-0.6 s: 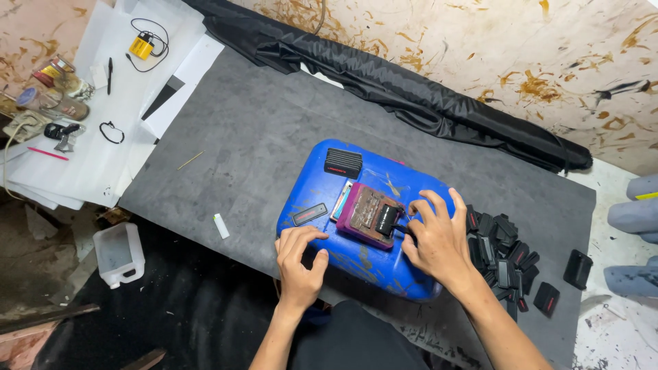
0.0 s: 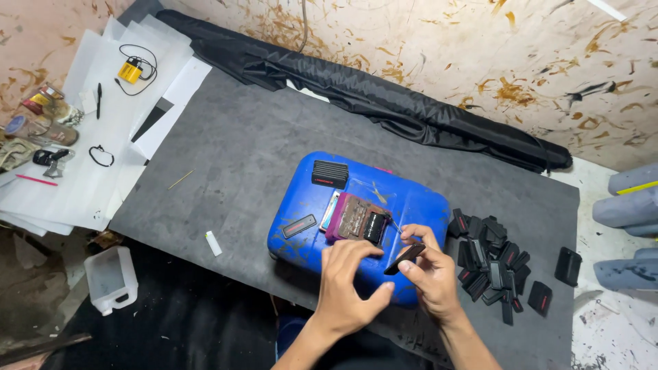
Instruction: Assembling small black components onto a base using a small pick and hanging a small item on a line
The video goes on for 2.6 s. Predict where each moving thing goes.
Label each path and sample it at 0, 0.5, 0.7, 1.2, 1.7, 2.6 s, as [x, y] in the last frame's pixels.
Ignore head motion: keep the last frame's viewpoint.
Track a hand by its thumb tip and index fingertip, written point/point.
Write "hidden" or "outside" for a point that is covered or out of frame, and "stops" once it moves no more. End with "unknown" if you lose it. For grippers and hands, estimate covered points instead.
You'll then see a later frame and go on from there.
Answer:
flat black component: [405, 258] [396, 274] [378, 274] [337, 261] [330, 261] [349, 298]
small thin pick: [395, 223] [395, 223] [395, 223] [395, 223] [396, 230] [370, 277]
left hand: [388, 284]/[380, 256] [385, 276]/[382, 273] [371, 271]/[372, 266] [330, 253]/[333, 248] [325, 254]/[331, 253] [348, 285]/[342, 293]
right hand: [401, 262]/[400, 260] [391, 276]/[393, 273] [382, 289]/[384, 271] [399, 236]/[402, 228] [403, 238]/[400, 236] [382, 287]/[379, 286]

